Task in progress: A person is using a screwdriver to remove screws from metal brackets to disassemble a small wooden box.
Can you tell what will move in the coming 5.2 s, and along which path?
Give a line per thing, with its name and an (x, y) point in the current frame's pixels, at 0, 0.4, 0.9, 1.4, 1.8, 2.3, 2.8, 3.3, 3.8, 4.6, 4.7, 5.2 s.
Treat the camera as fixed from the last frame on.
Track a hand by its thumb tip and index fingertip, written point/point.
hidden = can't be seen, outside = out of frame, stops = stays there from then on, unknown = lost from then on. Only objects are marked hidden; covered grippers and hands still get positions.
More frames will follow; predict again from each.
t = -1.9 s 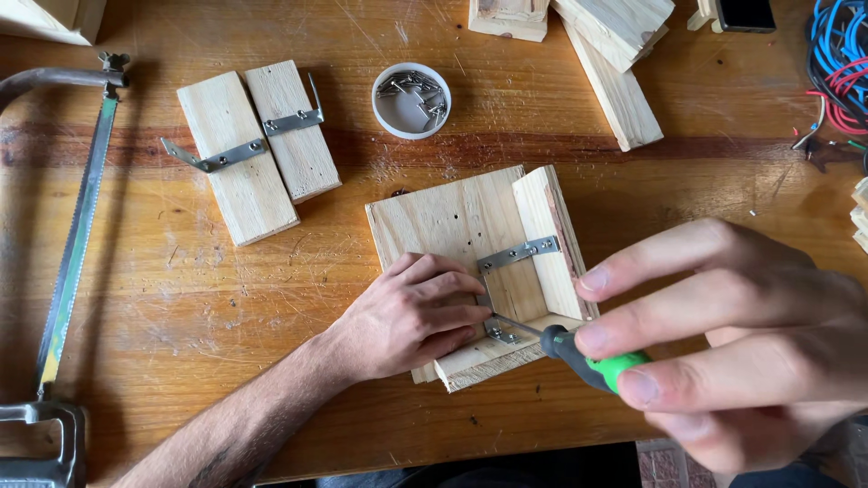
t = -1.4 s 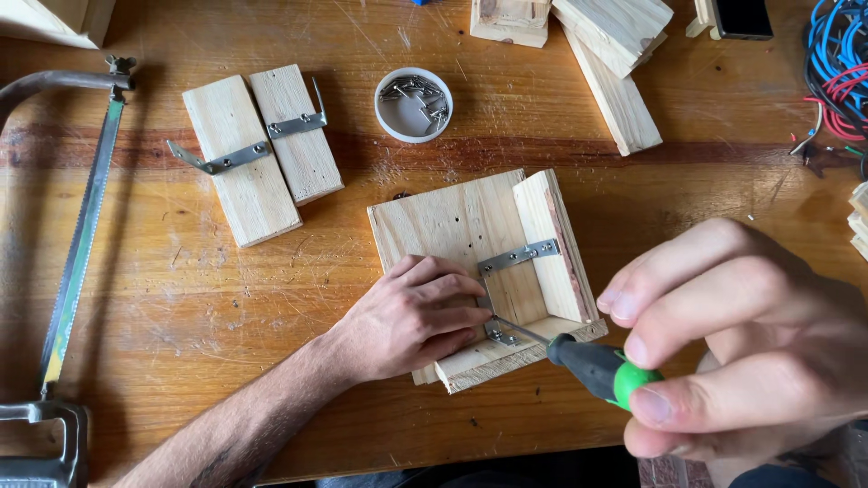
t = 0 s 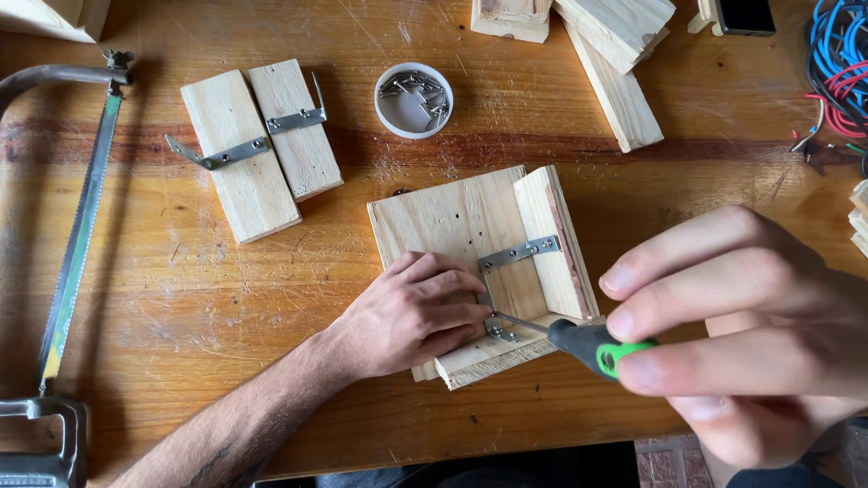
green and black screwdriver: (576, 342) (581, 351) (558, 346) (612, 331) (764, 286) (658, 298) (686, 280) (666, 299) (690, 284) (652, 263) (626, 266) (590, 320)
wooden side panel with metal bracket: (513, 350) (513, 350) (513, 350) (513, 350) (513, 350) (513, 350) (495, 352) (483, 357) (482, 359) (470, 252) (445, 275) (49, 123)
left hand: (477, 336)/(490, 318) (479, 335)/(488, 315) (483, 321)/(502, 295) (496, 315)/(481, 310) (499, 313)/(469, 310) (492, 327)/(507, 313) (495, 307)/(483, 293) (404, 103)/(417, 87) (412, 212)/(428, 216) (353, 303)/(426, 210) (394, 297)/(437, 208) (19, 127)/outside
right hand: (687, 375)/(640, 363) (718, 409)/(657, 390) (573, 433)/(603, 381) (611, 352)/(668, 333) outside/(811, 263) (693, 278)/(617, 234) (525, 370)/(539, 340) (527, 352)/(523, 343) (531, 364)/(546, 354) (489, 277)/(468, 296) (483, 282)/(457, 302) (511, 299)/(486, 308)

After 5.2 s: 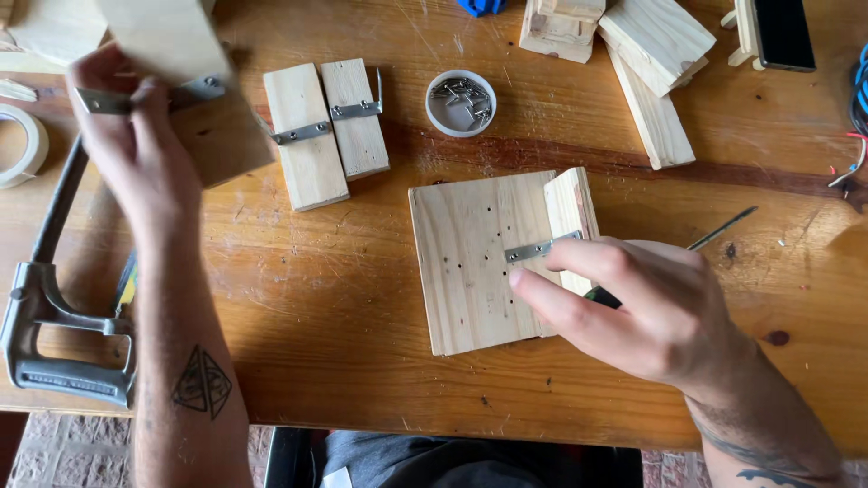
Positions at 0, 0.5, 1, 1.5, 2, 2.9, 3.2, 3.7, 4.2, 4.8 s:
green and black screwdriver: (610, 293) (647, 279) (634, 214) (603, 224) (675, 217) (671, 263) (597, 226) (595, 212) (590, 207) (579, 214)
square wooden base board with holes: (494, 262) (494, 262) (494, 262) (502, 266) (496, 281) stops
wooden side panel with metal bracket: (183, 84) (244, 142) (256, 142) stops
wooden side panel with metal bracket: (572, 224) (572, 224) (579, 240) (571, 226) (503, 205) (508, 210) stops
small metal screw: (537, 248) (537, 248) (537, 248) (537, 248) hidden hidden (495, 234) stops
left hand: (152, 89)/(134, 53) (208, 129)/(204, 128) (228, 114)/(206, 104) (473, 240)/(474, 197) (455, 239)/(436, 227) (488, 279)/(493, 269) (490, 274)/(490, 269) (497, 272)/(488, 267) stops
right hand: (540, 271)/(517, 275) (552, 271)/(549, 264) (579, 205)/(600, 197) (569, 240)/(613, 237) (518, 234)/(528, 192) (697, 281)/(729, 198) (593, 241)/(620, 190) (579, 219)/(616, 169) (582, 220)/(675, 177) (618, 219)/(651, 195)

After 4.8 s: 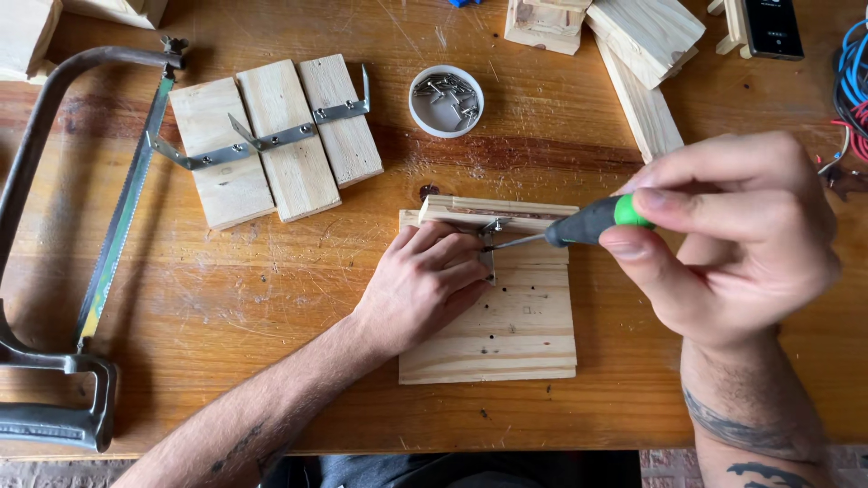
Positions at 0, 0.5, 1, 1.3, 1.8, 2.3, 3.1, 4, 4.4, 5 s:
green and black screwdriver: (580, 228) (572, 232) (574, 230) (565, 240) (568, 243) (576, 249) (578, 223) (662, 251) (622, 264) (610, 263)
right hand: (623, 234)/(658, 207) (635, 241)/(637, 216) (643, 227)/(645, 200) (622, 259)/(629, 240) (643, 244)/(626, 233) (621, 272)/(646, 250) (658, 224)/(646, 194) (691, 239)/(652, 224) (513, 247)/(514, 257) (504, 257)/(501, 257)

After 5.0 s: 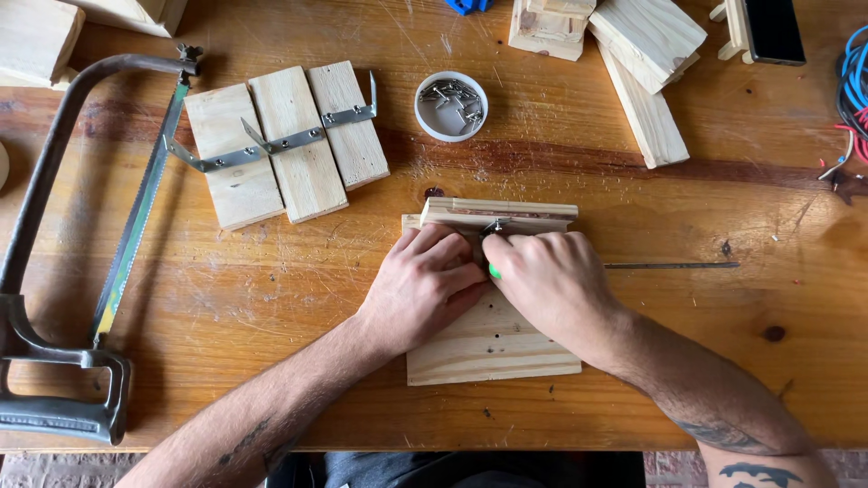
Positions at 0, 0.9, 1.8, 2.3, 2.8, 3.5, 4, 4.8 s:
green and black screwdriver: (613, 266) (607, 274) (556, 32) (719, 218) (581, 237) (582, 248) (561, 267) (571, 264)
left hand: (485, 282)/(473, 281) (485, 281)/(467, 282) (492, 282)/(488, 276) stops
right hand: (508, 259)/(505, 259) (497, 264)/(500, 267) (499, 35)/(509, 39) (713, 208)/(815, 49) (559, 246)/(589, 188) (530, 246)/(594, 198) (551, 273)/(586, 208) (636, 267)/(611, 250)

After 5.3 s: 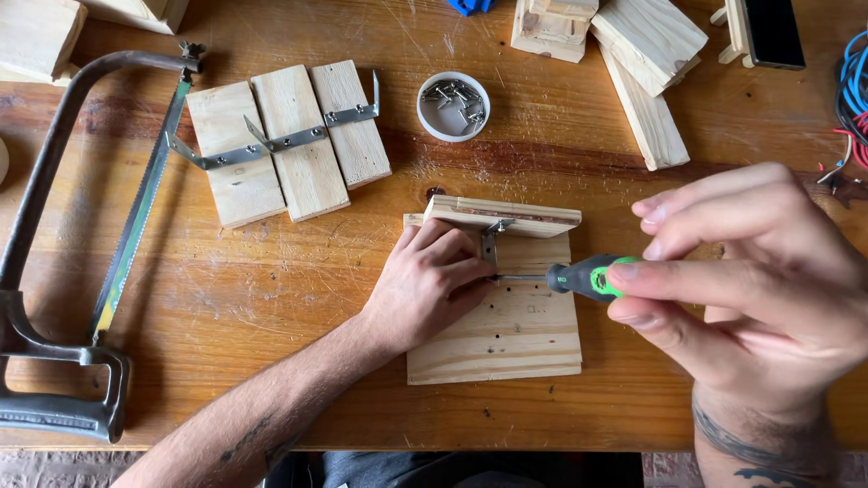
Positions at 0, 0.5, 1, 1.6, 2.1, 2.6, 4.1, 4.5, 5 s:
green and black screwdriver: (575, 278) (574, 281) (563, 276) (571, 287) (563, 288) (564, 292) (558, 290) (551, 291) (564, 265)
right hand: (616, 300)/(620, 276) (618, 312)/(636, 284) (632, 282)/(611, 261) (608, 320)/(621, 293) (599, 336)/(603, 307) (631, 305)/(599, 290) (624, 314)/(567, 308) (562, 352)/(557, 309) (599, 285)/(566, 267)

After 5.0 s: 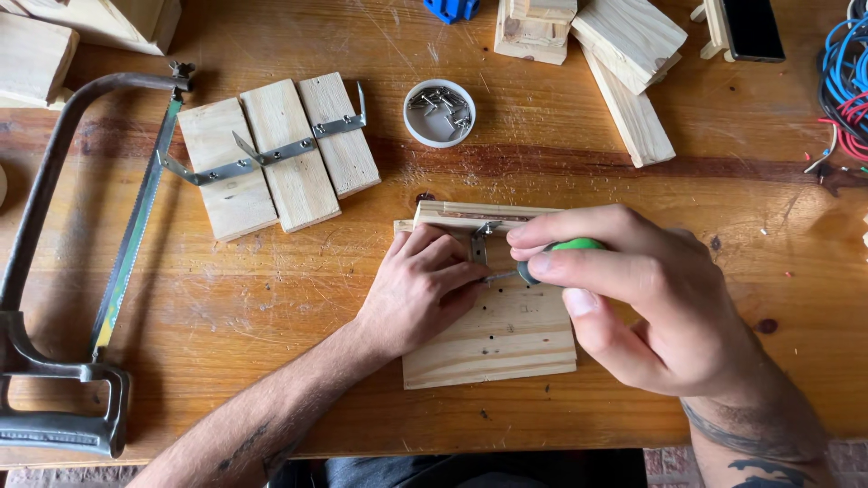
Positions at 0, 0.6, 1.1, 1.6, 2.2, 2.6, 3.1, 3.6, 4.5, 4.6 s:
green and black screwdriver: (540, 264) (560, 258) (579, 255) (627, 256) (706, 278) (707, 285) (694, 296) (695, 296) (677, 304) (678, 307)
wooden side panel with metal bracket: (490, 220) (490, 220) (490, 220) (490, 220) (502, 224) (277, 203) (160, 223) (156, 181) (169, 178) (169, 178)
metal hacksaw: (132, 239) (132, 239) (132, 239) (132, 239) (132, 239) (132, 239) (132, 239) (132, 239) (107, 287) (110, 287)
small metal screw: (487, 279) (478, 278) (378, 181) hidden hidden hidden hidden hidden hidden hidden
left hand: (484, 283)/(489, 273) (482, 286)/(470, 276) (370, 189)/(369, 190) (428, 125)/(426, 77) (503, 218)/(508, 205) (267, 201)/(243, 177) (114, 212)/(110, 190) (108, 166)/(118, 147) (63, 248)/(28, 251) (41, 242)/(17, 248)
right hand: (575, 283)/(542, 266) (600, 275)/(576, 256) (623, 273)/(597, 249) (671, 268)/(656, 240) (764, 290)/(816, 247) (778, 305)/(817, 256) (762, 312)/(785, 264) (764, 313)/(787, 267) (749, 319)/(762, 279) (753, 324)/(766, 281)

